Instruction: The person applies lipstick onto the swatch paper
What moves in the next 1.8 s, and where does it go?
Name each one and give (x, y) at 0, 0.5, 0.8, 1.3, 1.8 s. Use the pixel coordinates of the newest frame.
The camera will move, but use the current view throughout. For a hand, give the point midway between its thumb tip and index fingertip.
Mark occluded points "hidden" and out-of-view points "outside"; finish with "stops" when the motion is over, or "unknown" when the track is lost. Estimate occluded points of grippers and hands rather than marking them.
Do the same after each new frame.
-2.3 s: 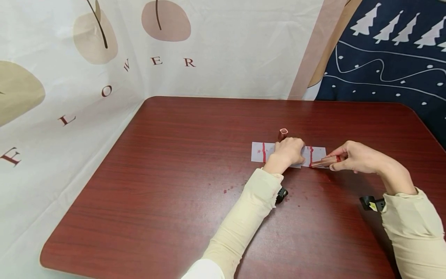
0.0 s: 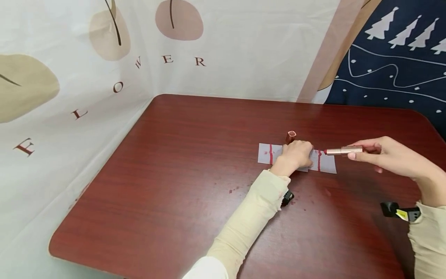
rose-gold lipstick tube: (346, 150) (348, 127) (343, 122) (341, 123) (333, 123)
left hand: (307, 158) (337, 137) (341, 123) (336, 116) (330, 114)
right hand: (342, 154) (345, 131) (344, 129) (337, 130) (334, 133)

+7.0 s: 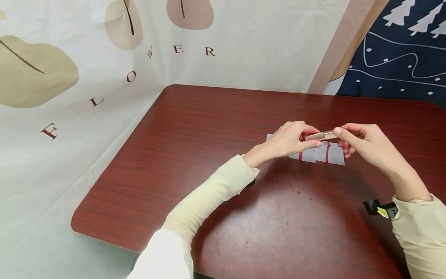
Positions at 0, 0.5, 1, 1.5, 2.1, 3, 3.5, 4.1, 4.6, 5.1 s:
rose-gold lipstick tube: (332, 134) (331, 134) (341, 135) (332, 133) (303, 121) (306, 125) stops
rose-gold lipstick cap: (315, 136) (315, 136) (325, 139) (326, 122) (303, 108) (309, 113) (305, 113) (310, 116) stops
left hand: (315, 142) (314, 139) (327, 140) (321, 123) (301, 109) (307, 117) (302, 116) (267, 141) (265, 141) (263, 142)
right hand: (328, 136) (331, 138) (336, 135) (333, 140) (328, 151) (331, 151) (331, 150) (332, 155) stops

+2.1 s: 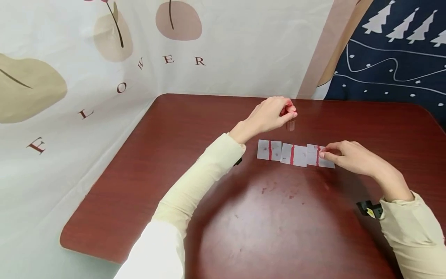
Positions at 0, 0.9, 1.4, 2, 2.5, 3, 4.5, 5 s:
rose-gold lipstick cap: (291, 113) (298, 118) (293, 118) (298, 120) stops
left hand: (289, 114) (296, 121) (291, 121) (258, 146) (256, 147) (254, 147) (247, 136) (246, 142)
right hand: (317, 154) (320, 154) (320, 153) (321, 158) (321, 157) (324, 159) (324, 149) (328, 144)

